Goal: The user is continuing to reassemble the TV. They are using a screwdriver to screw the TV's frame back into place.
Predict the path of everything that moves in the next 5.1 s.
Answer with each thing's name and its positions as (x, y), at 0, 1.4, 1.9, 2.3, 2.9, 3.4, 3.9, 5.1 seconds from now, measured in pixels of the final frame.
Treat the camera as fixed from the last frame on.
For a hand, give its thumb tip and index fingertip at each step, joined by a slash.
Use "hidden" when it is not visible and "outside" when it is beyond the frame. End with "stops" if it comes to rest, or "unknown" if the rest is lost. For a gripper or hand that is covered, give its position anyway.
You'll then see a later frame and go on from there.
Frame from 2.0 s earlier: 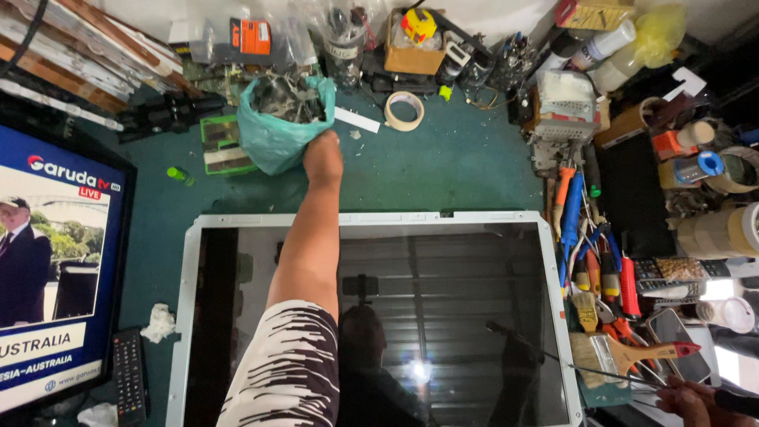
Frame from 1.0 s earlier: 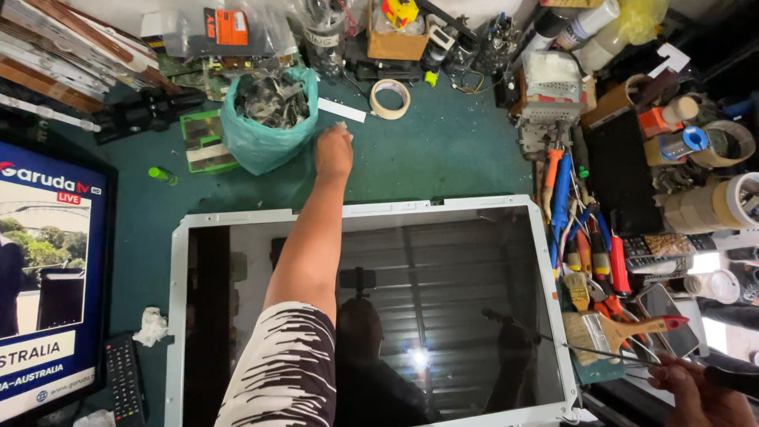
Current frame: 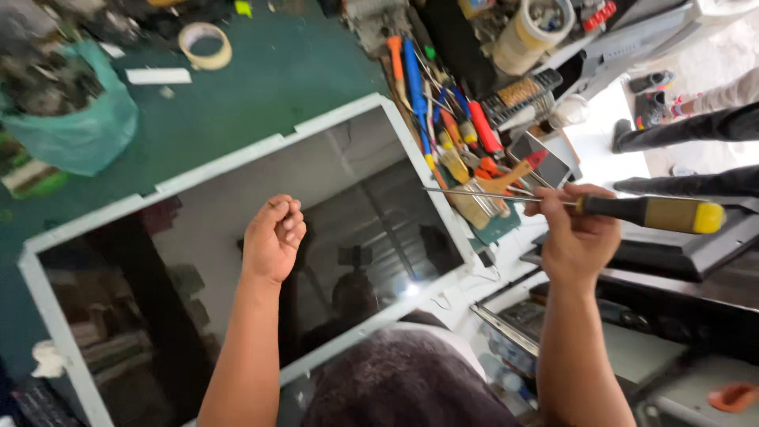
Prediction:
long screwdriver with yellow and black handle: (602, 206) (593, 199) (574, 168) (489, 51) (443, 20) (410, 14) (388, 18) (378, 10)
left hand: (288, 213)/(287, 213) (395, 247)/(398, 239) (371, 260)/(373, 247) (354, 308)/(356, 290) (328, 306)/(336, 289) (312, 309)/(319, 292) (312, 301)/(320, 285) (308, 309)/(317, 305)
right hand: (547, 205)/(561, 201) (546, 216)/(558, 210) (511, 177)/(522, 176) (462, 75)/(471, 77) (421, 40)/(434, 41) (392, 36)/(407, 39) (369, 43)/(391, 31) (371, 43)/(380, 45)

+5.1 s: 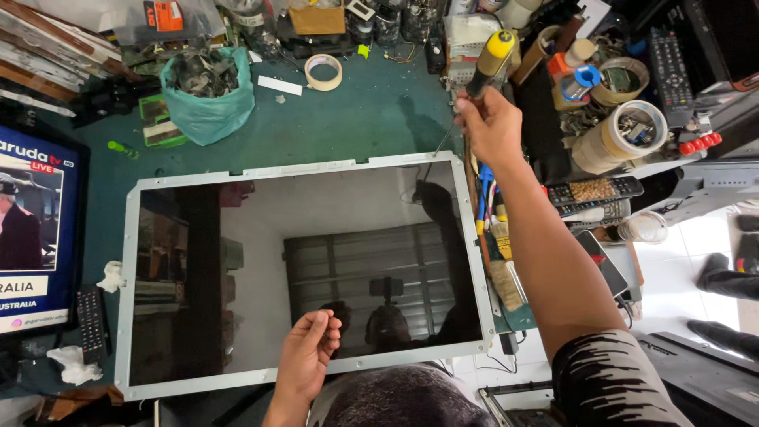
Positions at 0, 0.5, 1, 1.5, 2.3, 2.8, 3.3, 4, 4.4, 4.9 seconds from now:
long screwdriver with yellow and black handle: (477, 84) (469, 91) (583, 268) (611, 345) (478, 169) (404, 105) (395, 103) (393, 102) (442, 127) (552, 267)
handful of small metal screws: hidden hidden hidden hidden hidden (232, 348) (234, 335) (240, 336) (265, 314) (314, 264)
left hand: (323, 322)/(332, 322) (323, 337)/(329, 333) (344, 324)/(352, 322) (391, 309)/(396, 313) (303, 335)/(316, 316) (237, 338)/(252, 320) (231, 333)/(248, 313) (240, 333)/(254, 312) (261, 305)/(275, 294) (313, 250)/(335, 250)
right hand: (462, 109)/(469, 112) (453, 108)/(465, 117) (526, 259)/(548, 268) (564, 344)/(576, 341) (441, 174)/(451, 180) (383, 119)/(397, 120) (375, 119)/(388, 121) (374, 117)/(388, 119) (404, 139)/(421, 142) (505, 254)/(514, 261)

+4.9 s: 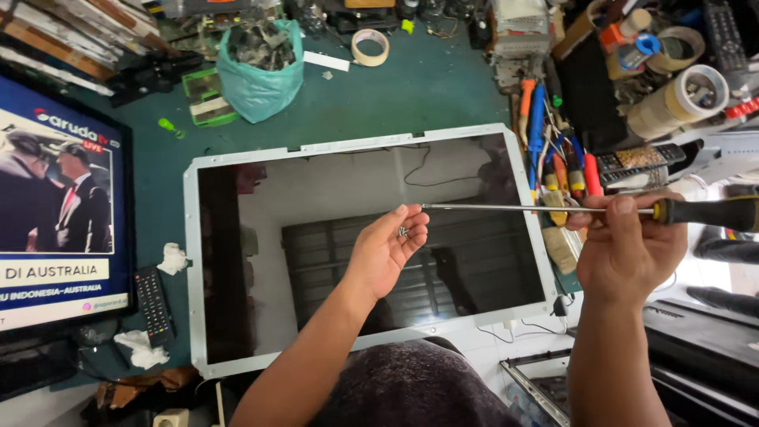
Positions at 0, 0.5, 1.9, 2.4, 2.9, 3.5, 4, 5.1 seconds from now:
long screwdriver with yellow and black handle: (678, 211) (681, 234) (470, 78) (461, 75) (449, 74) (443, 73) (450, 69) (557, 195)
left hand: (403, 217)/(419, 217) (423, 232)/(430, 234) (337, 309)/(345, 290) (338, 307)/(345, 287) (339, 305)/(346, 287) (335, 299)/(345, 289) (330, 304)/(334, 309) (344, 301)/(349, 296)
right hand: (623, 204)/(632, 210) (617, 234)/(631, 232) (450, 105)/(450, 102) (445, 103)/(444, 100) (429, 99)/(446, 98) (426, 95)/(434, 94) (435, 93)/(435, 89) (509, 185)/(503, 186)

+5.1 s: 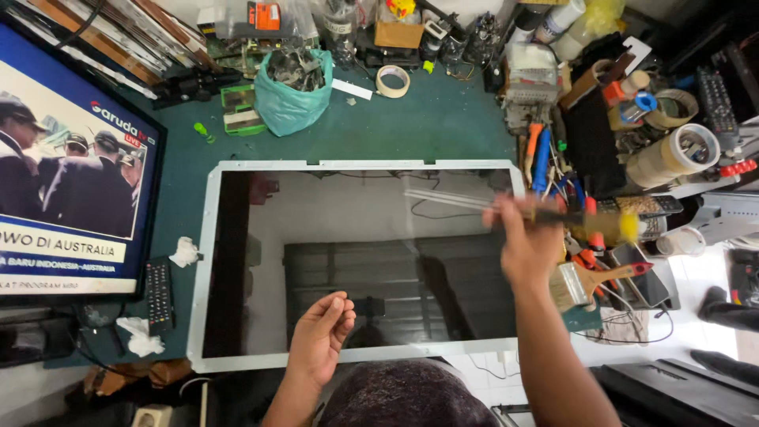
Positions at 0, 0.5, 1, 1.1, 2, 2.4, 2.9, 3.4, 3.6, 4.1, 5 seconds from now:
long screwdriver with yellow and black handle: (550, 217) (610, 347) (560, 317) (536, 297) (350, 100) (343, 99) (338, 97) (332, 101) (332, 100) (329, 100) (321, 96)
left hand: (339, 307)/(345, 303) (400, 309)/(404, 312) (370, 305)/(377, 310) (355, 300)/(366, 300) (269, 307)/(285, 293) (267, 308)/(283, 292) (268, 307)/(283, 293) (269, 311)/(284, 296) (271, 306)/(282, 295) (270, 303)/(283, 300) (278, 322)/(286, 317)
right hand: (506, 205)/(501, 206) (562, 345)/(565, 344) (509, 326)/(515, 319) (486, 307)/(493, 302) (334, 123)/(340, 120) (330, 121)/(337, 117) (326, 119)/(333, 115) (318, 122)/(331, 119) (316, 119)/(324, 114) (314, 119)/(327, 122) (317, 120)/(316, 117)

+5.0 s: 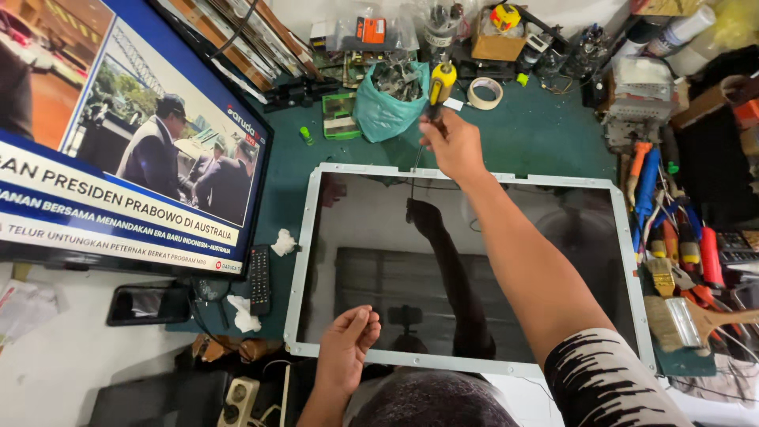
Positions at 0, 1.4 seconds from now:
long screwdriver with yellow and black handle: (433, 110) (581, 318)
left hand: (364, 321)/(370, 317) (389, 308)/(395, 309)
right hand: (426, 132)/(425, 129) (534, 325)/(551, 321)

